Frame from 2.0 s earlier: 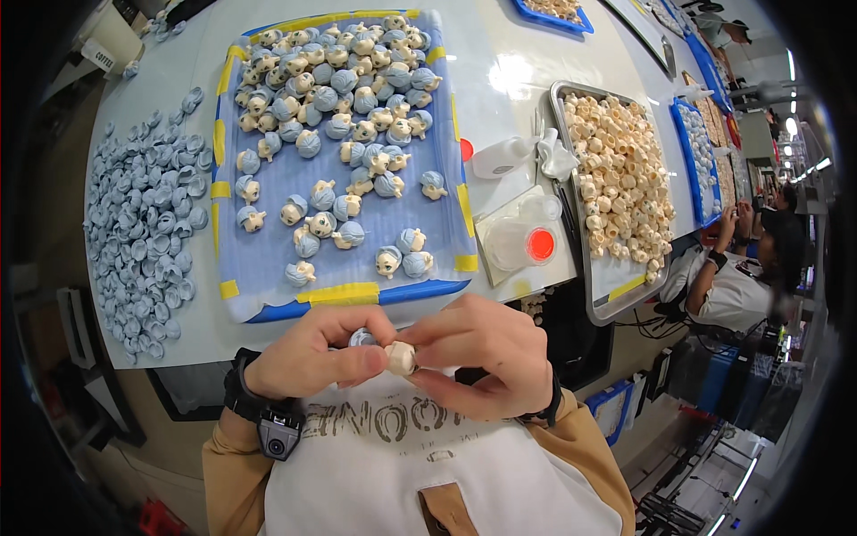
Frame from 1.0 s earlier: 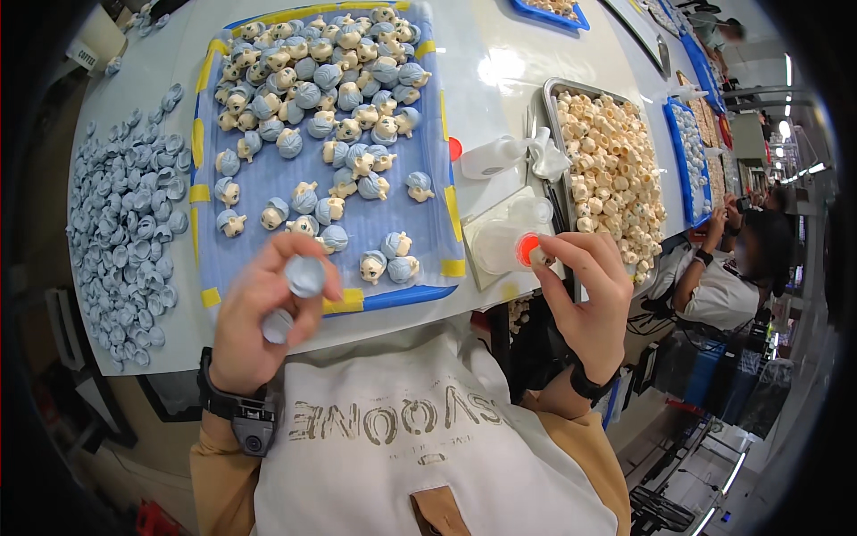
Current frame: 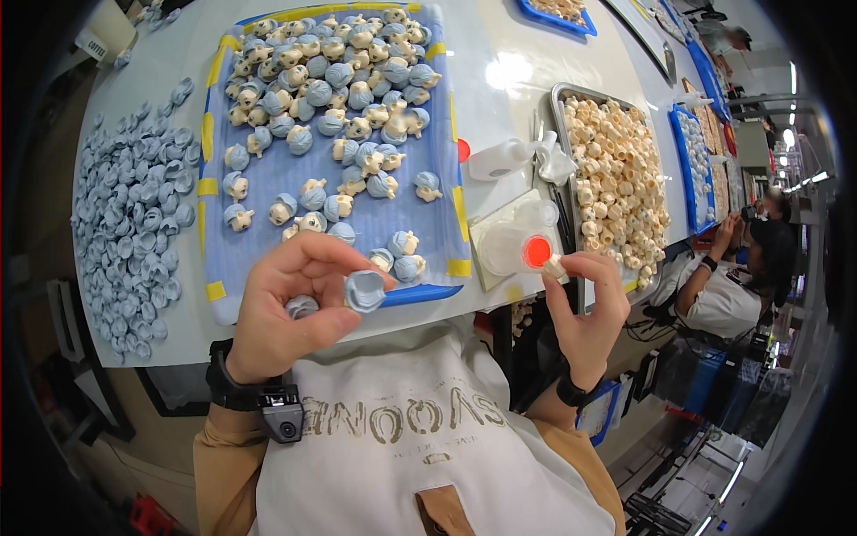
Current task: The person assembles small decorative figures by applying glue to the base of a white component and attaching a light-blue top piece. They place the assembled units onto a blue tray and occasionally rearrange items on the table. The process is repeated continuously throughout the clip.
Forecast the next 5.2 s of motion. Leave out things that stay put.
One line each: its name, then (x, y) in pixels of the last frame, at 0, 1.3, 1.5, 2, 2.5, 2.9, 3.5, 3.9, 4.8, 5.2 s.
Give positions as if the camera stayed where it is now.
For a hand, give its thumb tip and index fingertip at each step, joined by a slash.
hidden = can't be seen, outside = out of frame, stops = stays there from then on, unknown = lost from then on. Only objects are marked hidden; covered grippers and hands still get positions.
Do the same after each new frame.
white doll head: (554, 268) hidden hidden (354, 312) (359, 324) (290, 279) (258, 235) stops
light-blue hair cap: (364, 291) (377, 316) (367, 319) (345, 324) (359, 338) (281, 285) (255, 235) stops
light-blue hair cap: (301, 308) hidden hidden hidden (301, 339) (305, 342) (311, 345) (368, 315) (372, 313) (396, 331)
white doll head: hidden hidden hidden hidden hidden hidden (660, 293) (407, 363) (547, 263) (424, 344)
left hand: (356, 317)/(357, 261) (360, 311)/(371, 242) (342, 310)/(355, 252) (330, 291)/(348, 240) (347, 341)/(359, 265) (286, 297)/(280, 260) (311, 343)/(330, 323) (361, 330)/(388, 291) (353, 321)/(373, 285) (380, 329)/(399, 305)
right hand: (551, 280)/(568, 262) (375, 334)/(377, 289) (345, 339)/(357, 301) (341, 356)/(357, 293) (347, 352)/(366, 306) (578, 301)/(595, 275) (643, 297)/(660, 288) (432, 366)/(414, 346) (549, 278)/(556, 260) (445, 356)/(439, 342)

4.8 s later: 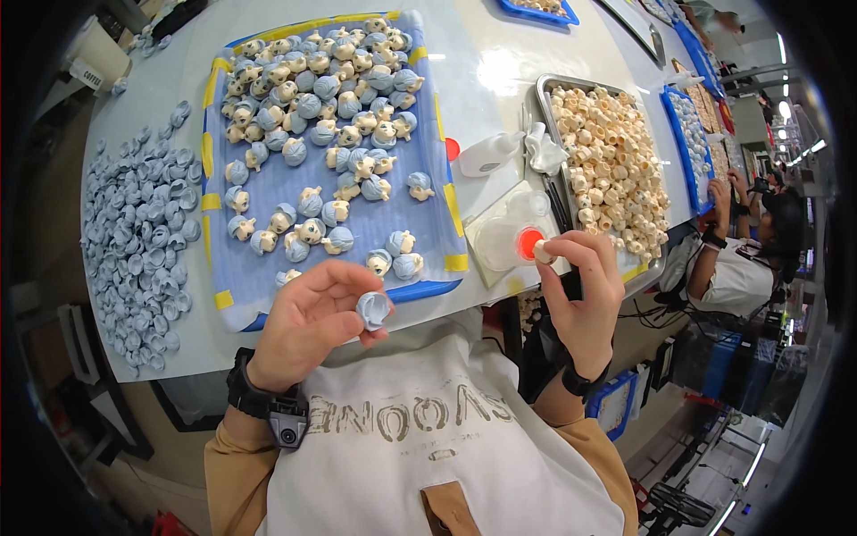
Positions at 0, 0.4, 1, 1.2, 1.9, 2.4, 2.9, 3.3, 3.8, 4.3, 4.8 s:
light-blue hair cap: (374, 310) (397, 326) (385, 322) (377, 316) (398, 314) (395, 331) (397, 336) hidden hidden hidden (310, 308)
white doll head: (544, 251) (424, 335) (396, 323) (398, 320) (405, 308) (394, 322) (397, 327) hidden hidden hidden (309, 310)
blue tray with yellow tape: (329, 169) (329, 169) (329, 169) (329, 169) (329, 169) (332, 205) (328, 219) (328, 219) (328, 219) (321, 204) (315, 204)
left hand: (355, 317)/(373, 282) (380, 323)/(400, 300) (371, 301)/(391, 295) (364, 295)/(391, 291) (315, 310)/(321, 297) (315, 373)/(322, 359) (300, 353)/(296, 321) (303, 330)/(307, 295) (330, 320)/(347, 291) (313, 315)/(320, 249) (289, 289)/(283, 206)
right hand: (547, 266)/(552, 246) (446, 347)/(434, 329) (418, 340)/(394, 309) (402, 338)/(386, 298) (381, 337)/(390, 288) (390, 351)/(397, 311) (397, 358)/(395, 321) (393, 302)/(379, 284) (392, 314)/(380, 294) (390, 280)/(373, 239) (411, 292)/(399, 217)

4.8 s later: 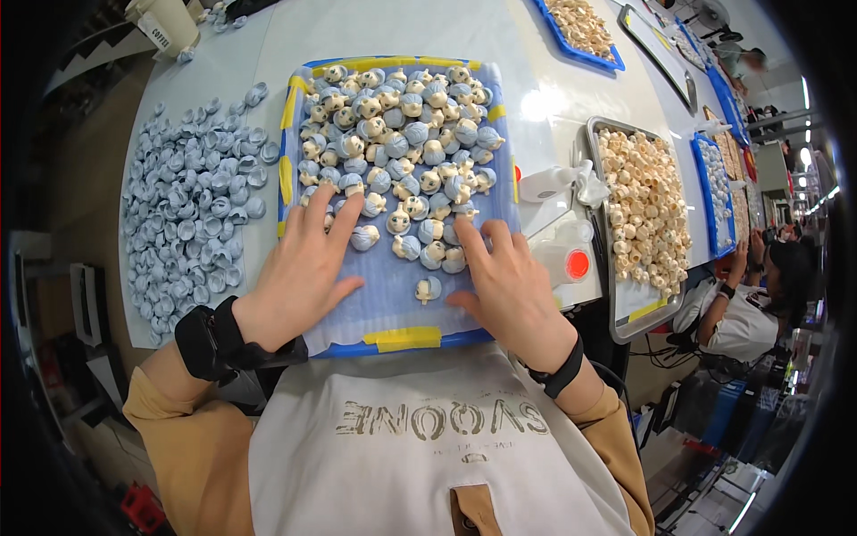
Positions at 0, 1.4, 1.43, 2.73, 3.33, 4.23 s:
bunch of blue-and-white doll heads: (408, 208) (413, 137) (418, 120) (396, 103) hidden hidden
left hand: (347, 280)/(360, 200) (429, 161)/(434, 115) (430, 137)/(438, 92) (392, 67)/(406, 50) (365, 304)/(386, 283) (378, 383)/(406, 356)
right hand: (463, 299)/(465, 228) (432, 188)/(453, 122) (433, 165)/(457, 101) (421, 261)/(408, 241) (410, 157)/(429, 100) (429, 282)/(414, 231)

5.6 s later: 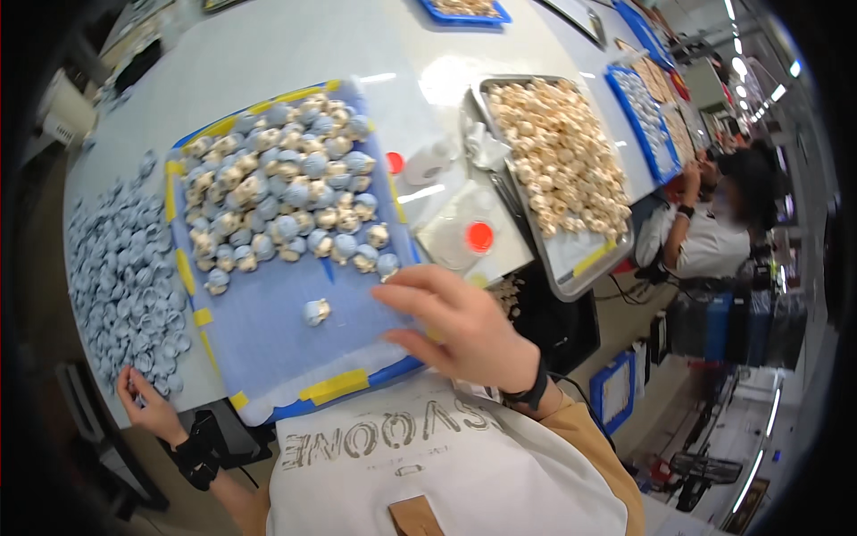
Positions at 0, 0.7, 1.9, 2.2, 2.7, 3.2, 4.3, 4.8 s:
light-blue hair cap: hidden (163, 364) (303, 345) (292, 332) (311, 338) (293, 349) (335, 367) (329, 378)
white doll head: hidden (623, 231) (328, 380) (343, 366) (345, 330) (501, 244) (331, 372) (327, 385)
left hand: (132, 373)/(127, 366) (153, 382)/(148, 353) (285, 344)/(303, 335) (277, 333)/(300, 327) (282, 327)/(329, 309) (264, 356)/(296, 318) (329, 388)/(324, 346) (326, 394)/(325, 359)
right hand: (403, 327)/(395, 289) (620, 237)/(626, 229) (354, 389)/(311, 373) (366, 378)/(336, 354) (359, 352)/(340, 309) (516, 256)/(513, 225) (369, 382)/(342, 353) (359, 399)/(338, 362)

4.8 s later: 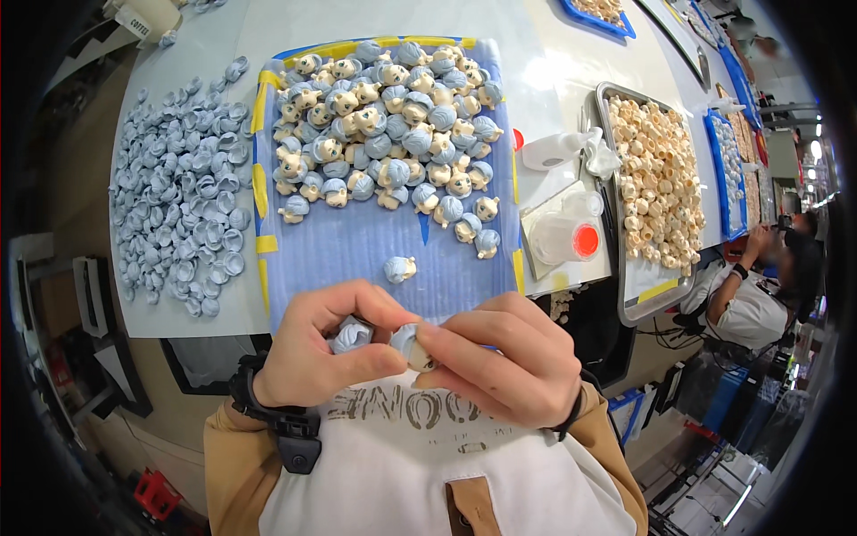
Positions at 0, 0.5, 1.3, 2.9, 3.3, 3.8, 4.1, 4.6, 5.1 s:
light-blue hair cap: (404, 342) (368, 306) (321, 257) stops
white doll head: (419, 354) (374, 327) (331, 262) stops
light-blue hair cap: hidden hidden hidden (420, 328) (413, 334) (411, 341) (436, 380) (341, 265) (309, 237)
white doll head: hidden hidden (665, 268) (481, 351) (437, 346) (428, 332) (443, 368) (333, 256) (303, 240)
left hand: (408, 362)/(411, 322) (374, 320)/(390, 331) (320, 352)/(348, 347) (408, 349)/(423, 298) (416, 369)/(412, 307) (429, 376)/(403, 276) (398, 424)/(439, 298) (313, 261)/(358, 265) (373, 304)/(408, 279)
right hand: (437, 373)/(437, 332) (395, 369)/(406, 305) (662, 275)/(671, 267) (496, 354)/(515, 331) (449, 359)/(455, 324) (415, 390)/(420, 307) (432, 389)/(436, 342) (468, 362)/(477, 299) (648, 263)/(653, 250)

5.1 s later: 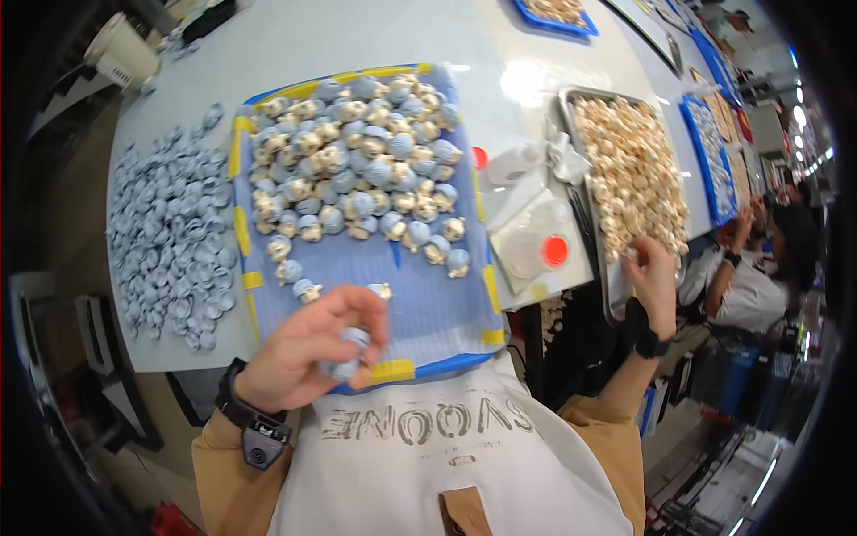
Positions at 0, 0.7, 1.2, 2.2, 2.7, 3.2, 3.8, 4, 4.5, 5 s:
light-blue hair cap: (355, 340) (373, 366) (358, 312) (379, 341) (378, 341) (401, 368) (404, 355) (382, 375) (363, 335) (345, 294)
white doll head: (629, 255) (392, 383) (600, 293) (568, 255) (571, 263) (419, 364) (408, 343) (398, 334) (373, 312) (349, 289)
light-blue hair cap: (340, 367) (353, 383) (336, 345) (357, 373) (331, 352) (354, 358) (364, 381) (352, 376) (302, 317) (344, 381)
left hand: (348, 329)/(381, 303) (401, 419)/(397, 362) (354, 313)/(375, 280) (371, 347)/(410, 325) (380, 363)/(392, 308) (390, 362)/(403, 352) (380, 335)/(404, 365) (394, 401)/(402, 358) (296, 254)/(341, 258) (378, 404)/(397, 399)
right hand: (633, 261)/(637, 247) (405, 409)/(404, 361) (585, 317)/(609, 284) (566, 267)/(570, 243) (571, 278)/(585, 261) (434, 381)/(431, 351) (400, 374)/(412, 326) (391, 387)/(403, 348) (652, 268)/(663, 251) (641, 283)/(649, 271)

